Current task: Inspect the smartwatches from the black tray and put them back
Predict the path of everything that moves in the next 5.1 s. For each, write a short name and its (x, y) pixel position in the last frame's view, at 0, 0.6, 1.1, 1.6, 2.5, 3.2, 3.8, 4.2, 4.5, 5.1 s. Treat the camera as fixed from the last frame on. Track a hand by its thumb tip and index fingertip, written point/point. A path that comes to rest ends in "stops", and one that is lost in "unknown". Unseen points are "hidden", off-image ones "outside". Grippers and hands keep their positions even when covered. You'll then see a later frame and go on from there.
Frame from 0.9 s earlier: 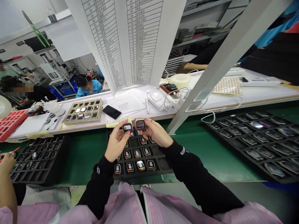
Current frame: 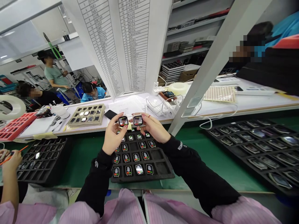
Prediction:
square smartwatch: (123, 121) (120, 122) (122, 123) (126, 126) (135, 145) stops
square smartwatch: (138, 121) (136, 122) (139, 125) (151, 140) (153, 150) (132, 147) (128, 149) (130, 149) (131, 150) (129, 147)
clear protective screen film: hidden hidden hidden hidden hidden hidden hidden hidden (133, 149) (143, 144)
left hand: (128, 126)/(124, 114) (125, 125)/(121, 115) (127, 126)/(124, 117) (129, 127)/(128, 122) (137, 149)/(135, 141) (133, 153)/(130, 142) (131, 154)/(127, 145) (134, 155)/(130, 146) (135, 157)/(131, 147) (131, 153)/(128, 143)
right hand: (140, 115)/(132, 115) (140, 116)/(131, 116) (143, 119)/(133, 120) (155, 134)/(147, 134) (156, 144)/(149, 142) (132, 150)/(130, 140) (131, 153)/(129, 146) (134, 152)/(132, 149) (135, 153)/(133, 153) (145, 144)/(144, 146)

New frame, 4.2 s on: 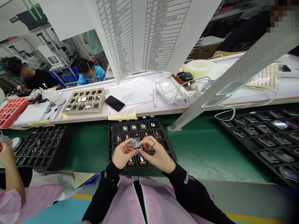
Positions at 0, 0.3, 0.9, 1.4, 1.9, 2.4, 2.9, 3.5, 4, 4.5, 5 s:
square smartwatch: (135, 144) (137, 146) (134, 143) (105, 108) (97, 99) (98, 104) (130, 137) (133, 144) (134, 147) (134, 149) (133, 150)
clear protective screen film: hidden (139, 146) (152, 142) (148, 144) (147, 142) (145, 142) (139, 142) (134, 144) (135, 146) (135, 148) (134, 149)
left hand: (139, 153)/(134, 139) (141, 155)/(135, 141) (137, 150)/(132, 137) (111, 114)/(102, 103) (104, 105)/(94, 92) (105, 109)/(96, 99) (133, 143)/(127, 129) (137, 150)/(131, 138) (137, 152)/(133, 139) (137, 154)/(133, 141) (136, 155)/(132, 142)
right hand: (140, 149)/(138, 146) (141, 150)/(139, 150) (155, 142)/(153, 143) (155, 148)/(153, 146) (152, 146)/(151, 144) (149, 146)/(147, 143) (143, 141)/(142, 143) (137, 143)/(139, 145) (139, 144)/(141, 147) (139, 147)/(141, 149) (138, 148)/(139, 150)

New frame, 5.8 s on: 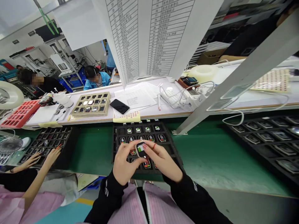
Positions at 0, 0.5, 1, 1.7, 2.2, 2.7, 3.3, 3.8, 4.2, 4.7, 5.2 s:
square smartwatch: (142, 150) (142, 149) (141, 147) (165, 146) (167, 149) stops
square smartwatch: (129, 131) (129, 131) (129, 131) (129, 131) (129, 131) (130, 129) (132, 129) (138, 132) (143, 142) (141, 148) (139, 146)
square smartwatch: (156, 128) (156, 128) (156, 128) (156, 128) (156, 128) (157, 128) (157, 128) (150, 133) (153, 141) (151, 146) (149, 145)
left hand: (143, 158)/(140, 142) (143, 158)/(140, 141) (142, 154)/(138, 139) (168, 152)/(166, 143) (148, 135)/(144, 127) (133, 132)/(129, 125) (133, 133)/(132, 126) (141, 134)/(137, 129) (142, 140)/(142, 136) (140, 146)/(140, 141) (141, 147)/(140, 142)
right hand: (144, 144)/(135, 142) (146, 152)/(137, 144) (146, 148)/(137, 140) (193, 154)/(188, 148) (182, 145)/(177, 142) (157, 124)/(159, 124) (156, 123)/(157, 124) (150, 130)/(148, 129) (155, 138)/(149, 136) (148, 144)/(146, 140) (149, 146)/(145, 139)

